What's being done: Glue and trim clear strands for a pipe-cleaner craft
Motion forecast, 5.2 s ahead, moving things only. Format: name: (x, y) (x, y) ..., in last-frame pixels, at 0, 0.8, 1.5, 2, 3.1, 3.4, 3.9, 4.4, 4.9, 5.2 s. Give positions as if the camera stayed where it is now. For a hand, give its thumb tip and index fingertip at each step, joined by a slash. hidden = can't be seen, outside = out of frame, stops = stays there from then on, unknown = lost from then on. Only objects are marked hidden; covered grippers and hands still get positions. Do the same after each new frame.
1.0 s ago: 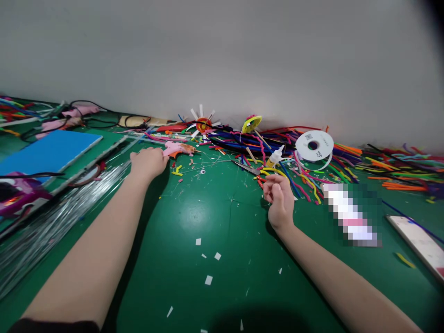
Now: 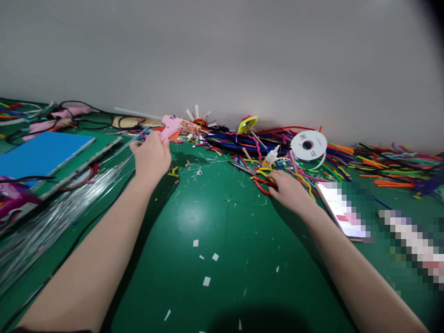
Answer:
pink hot glue gun: (173, 126) (175, 124) (177, 125) (176, 125) (177, 124) (175, 121) (178, 118) (167, 113) stops
scissors with red and yellow handles: (257, 175) (269, 166) (272, 161) (279, 159) (281, 159) (290, 156) (270, 150) (281, 147) (253, 143) (230, 157)
left hand: (167, 141)/(166, 135) (167, 139)/(166, 135) (169, 139)/(167, 136) (168, 139)/(166, 135) (169, 139)/(168, 135) (168, 137)/(167, 132) (170, 135)/(171, 127) (162, 132)/(162, 126) stops
right hand: (273, 186)/(266, 179) (281, 176)/(279, 163) (275, 175)/(283, 158) (284, 171)/(291, 155) (280, 171)/(289, 157) (280, 166)/(288, 159) (272, 161)/(278, 147) (277, 158)/(289, 152) (264, 150)/(256, 141) (242, 158)/(232, 150)

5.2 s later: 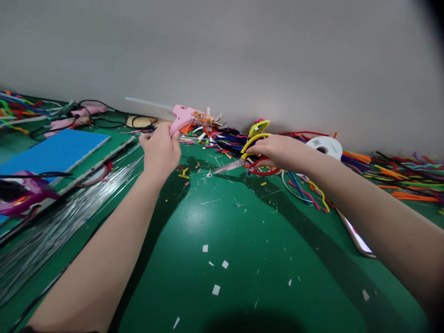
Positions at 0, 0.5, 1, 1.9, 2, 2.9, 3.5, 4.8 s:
scissors with red and yellow handles: (244, 161) (251, 145) (253, 143) (215, 155) (223, 151) (237, 143) (247, 137) (226, 167)
right hand: (256, 163)/(246, 155) (262, 151)/(257, 143) (260, 150)/(260, 140) (226, 156)/(217, 150) (233, 154)/(225, 148) unknown

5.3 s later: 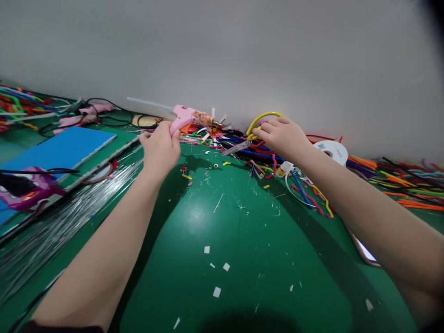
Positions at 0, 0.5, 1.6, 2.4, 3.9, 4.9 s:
scissors with red and yellow handles: (250, 142) (249, 151) (248, 139) (253, 147) (261, 135) (267, 138)
right hand: (263, 136)/(252, 134) (261, 141)/(250, 143) (261, 135)/(250, 133) (269, 141)/(257, 138) (263, 140)/(277, 133) (264, 143)/(273, 139)

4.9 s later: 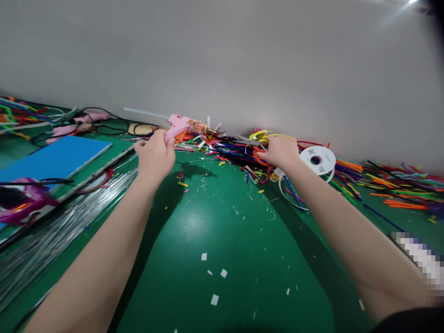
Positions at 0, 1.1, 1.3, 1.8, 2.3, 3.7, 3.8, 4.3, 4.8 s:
pink hot glue gun: (180, 125) (186, 126) (189, 129) (175, 141) (201, 163) (222, 180) stops
scissors with red and yellow handles: (258, 145) (252, 180) stops
left hand: (173, 140)/(172, 137) (179, 144)/(176, 138) (181, 146)/(178, 138) (175, 157)/(169, 155) (202, 178)/(192, 171) (214, 190)/(211, 179) stops
right hand: (256, 150)/(264, 146) (256, 186)/(255, 175) (260, 182)/(258, 171) (283, 201)/(280, 195) (286, 212)/(283, 205) (280, 212)/(278, 206) stops

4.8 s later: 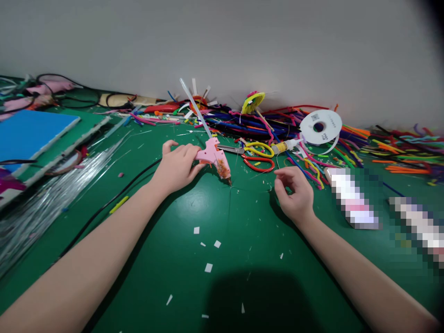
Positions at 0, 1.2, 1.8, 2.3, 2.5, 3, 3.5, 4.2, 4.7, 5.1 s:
pink hot glue gun: (213, 154) (212, 153) (213, 153) (213, 153) (213, 153) (212, 152) (213, 152) (213, 152) (194, 139) (163, 123)
left hand: (203, 164)/(202, 155) (203, 163)/(201, 155) (203, 162)/(202, 155) (204, 162)/(202, 154) (204, 162)/(202, 154) (202, 161)/(201, 153) (203, 161)/(202, 153) (203, 161)/(202, 153) (187, 153)/(184, 140) (165, 140)/(153, 129)

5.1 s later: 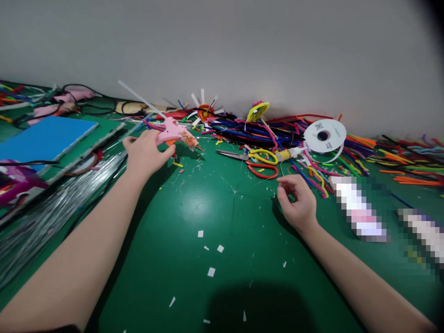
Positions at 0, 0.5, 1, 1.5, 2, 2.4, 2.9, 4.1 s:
left hand: (175, 146)/(164, 135) (178, 144)/(168, 142) (179, 144)/(166, 140) (199, 158)/(201, 156) (227, 177)/(223, 171) (228, 176)/(225, 170) (227, 176)/(226, 172) (225, 174)/(224, 174)
right hand: (279, 189)/(277, 182) (279, 189)/(277, 183) (279, 189)/(277, 183) (282, 189)/(281, 184) (257, 185)/(260, 178) (254, 184)/(257, 180) (260, 184)/(259, 176) (262, 181)/(258, 180)

